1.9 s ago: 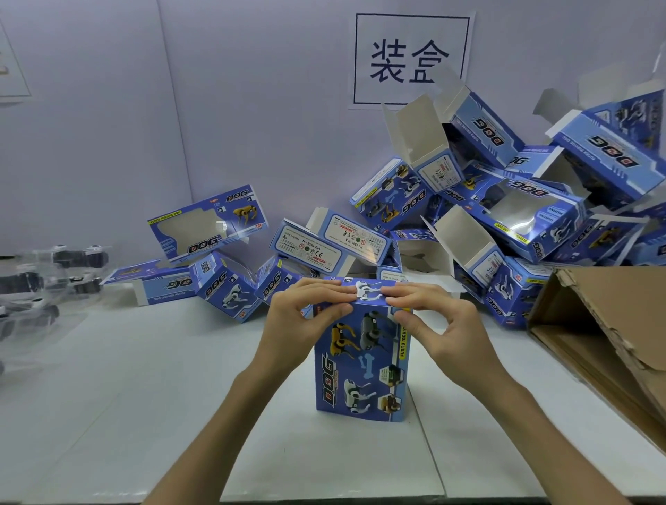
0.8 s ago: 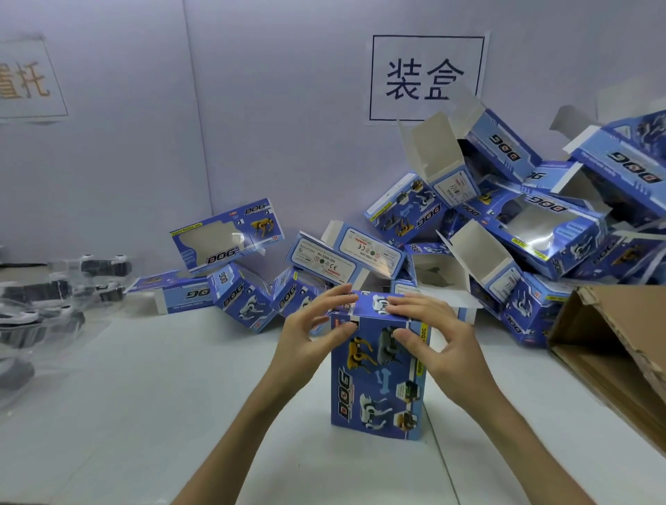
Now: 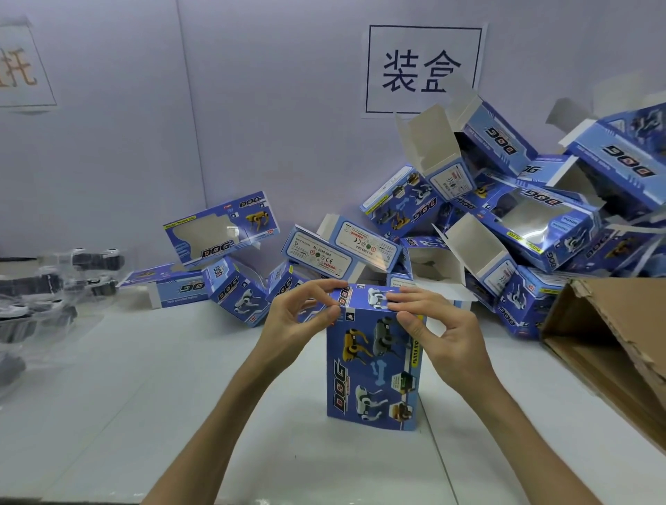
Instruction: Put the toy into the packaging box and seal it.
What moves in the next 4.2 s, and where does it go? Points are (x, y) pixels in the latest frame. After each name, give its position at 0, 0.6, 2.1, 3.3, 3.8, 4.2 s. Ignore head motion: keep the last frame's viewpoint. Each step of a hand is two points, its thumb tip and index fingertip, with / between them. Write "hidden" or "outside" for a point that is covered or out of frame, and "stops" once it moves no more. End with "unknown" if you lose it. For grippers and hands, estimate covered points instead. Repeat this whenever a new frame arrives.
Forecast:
blue DOG toy box: (374, 357) (384, 346) (372, 324) (386, 366) (393, 356) outside
left hand: (338, 305)/(336, 304) (374, 352)/(347, 304) (345, 341)/(319, 312) (364, 363)/(353, 336) (295, 325)/(315, 316) (337, 340)/(354, 343)
right hand: (400, 315)/(391, 300) (414, 312)/(418, 283) (423, 345)/(450, 315) (413, 360)/(425, 325) (446, 351)/(445, 325) (609, 342)/(655, 355)

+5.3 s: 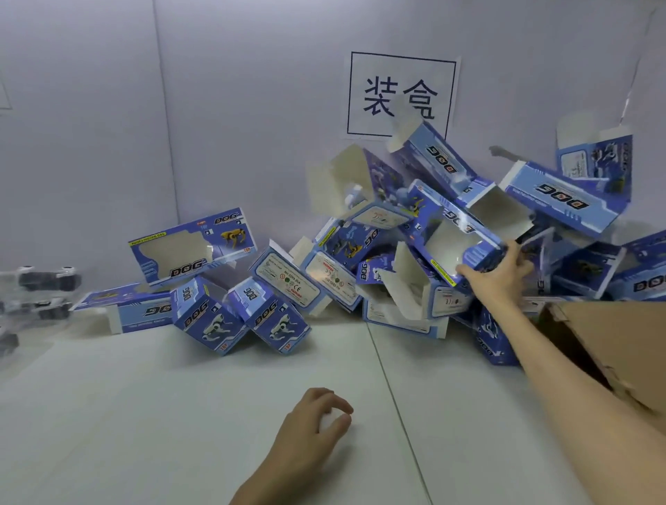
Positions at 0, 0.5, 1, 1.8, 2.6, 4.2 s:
blue DOG toy box: (453, 234) (451, 215) (612, 220) hidden hidden hidden
left hand: (347, 413)/(355, 412) (341, 410)/(350, 402) (344, 410)/(347, 391) unknown
right hand: (454, 270)/(495, 247) (465, 238)/(510, 208) (595, 242)/outside unknown

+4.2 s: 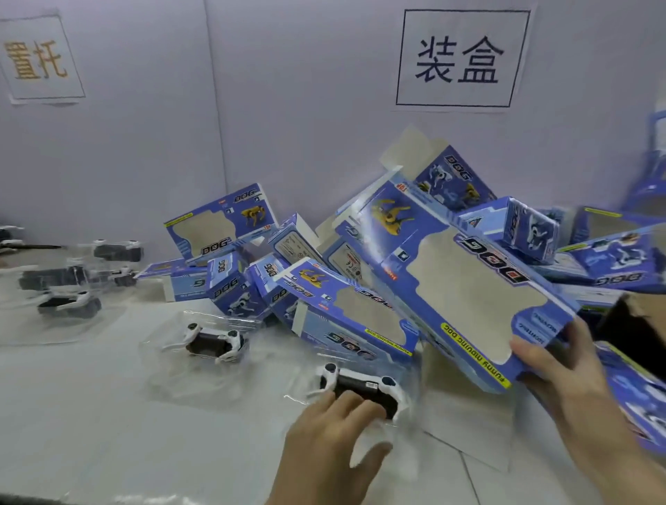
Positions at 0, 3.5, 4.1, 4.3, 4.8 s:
blue DOG toy box: hidden (377, 394) (385, 403) (382, 405) (381, 412)

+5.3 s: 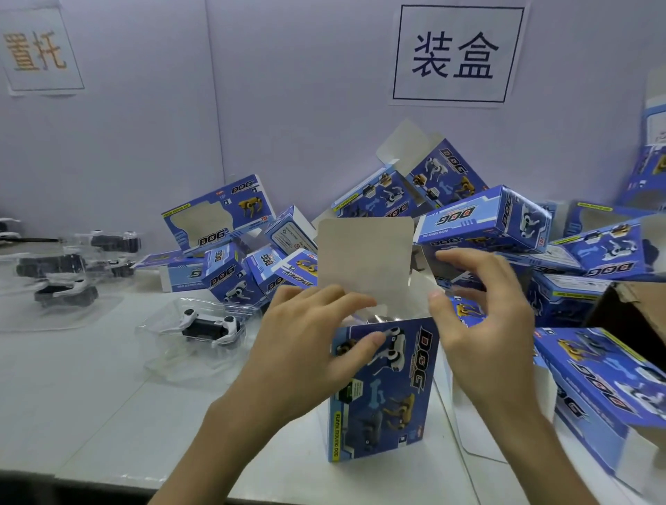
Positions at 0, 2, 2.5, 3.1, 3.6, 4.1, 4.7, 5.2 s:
left hand: (385, 331)/(377, 304) (420, 351)/(411, 298) (417, 353)/(409, 297) (424, 337)/(421, 279) (424, 343)/(421, 281) (405, 361)/(401, 330) (381, 386)/(381, 353) (392, 388)/(393, 341)
right hand: (435, 290)/(435, 258) (321, 181)/(343, 211) (320, 196)/(350, 234) (330, 224)/(345, 236) (335, 233)/(368, 263) (372, 301)/(337, 283) (381, 319)/(342, 300) (390, 318)/(339, 306)

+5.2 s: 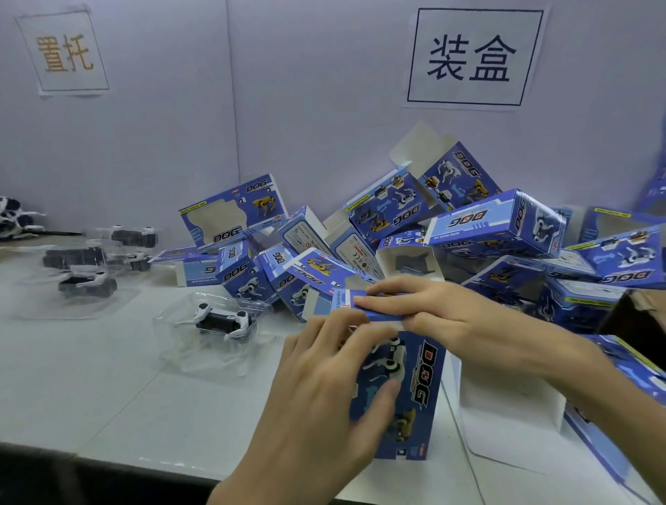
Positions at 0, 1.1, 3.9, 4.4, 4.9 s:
blue DOG toy box: (622, 396) (622, 396) outside hidden hidden
left hand: (400, 383)/(401, 338) (364, 328)/(369, 305) (408, 442)/(413, 395) unknown
right hand: (399, 316)/(350, 303) (424, 337)/(414, 322) (619, 233)/(603, 213) unknown

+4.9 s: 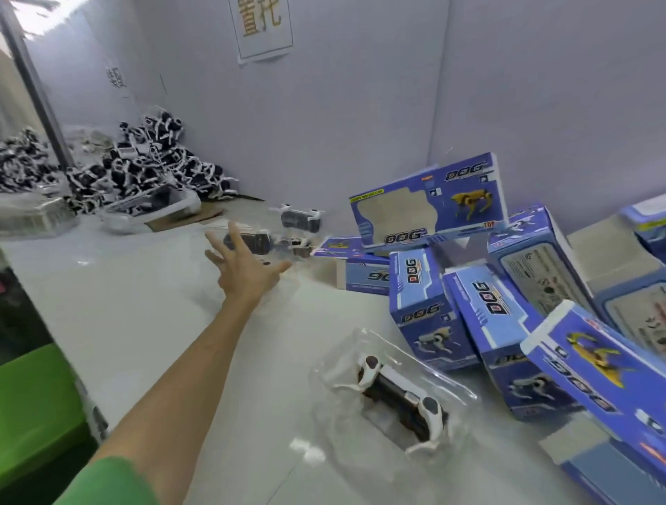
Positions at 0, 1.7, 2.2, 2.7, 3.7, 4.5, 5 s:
blue DOG toy box: (614, 401) (614, 401) (614, 401) (614, 401) hidden (408, 388) (418, 389)
robot dog in clear tray: (401, 401) (401, 401) (401, 401) (401, 401) (401, 401) (460, 426) (503, 444)
robot dog in clear tray: (301, 219) hidden hidden hidden (289, 428) stops

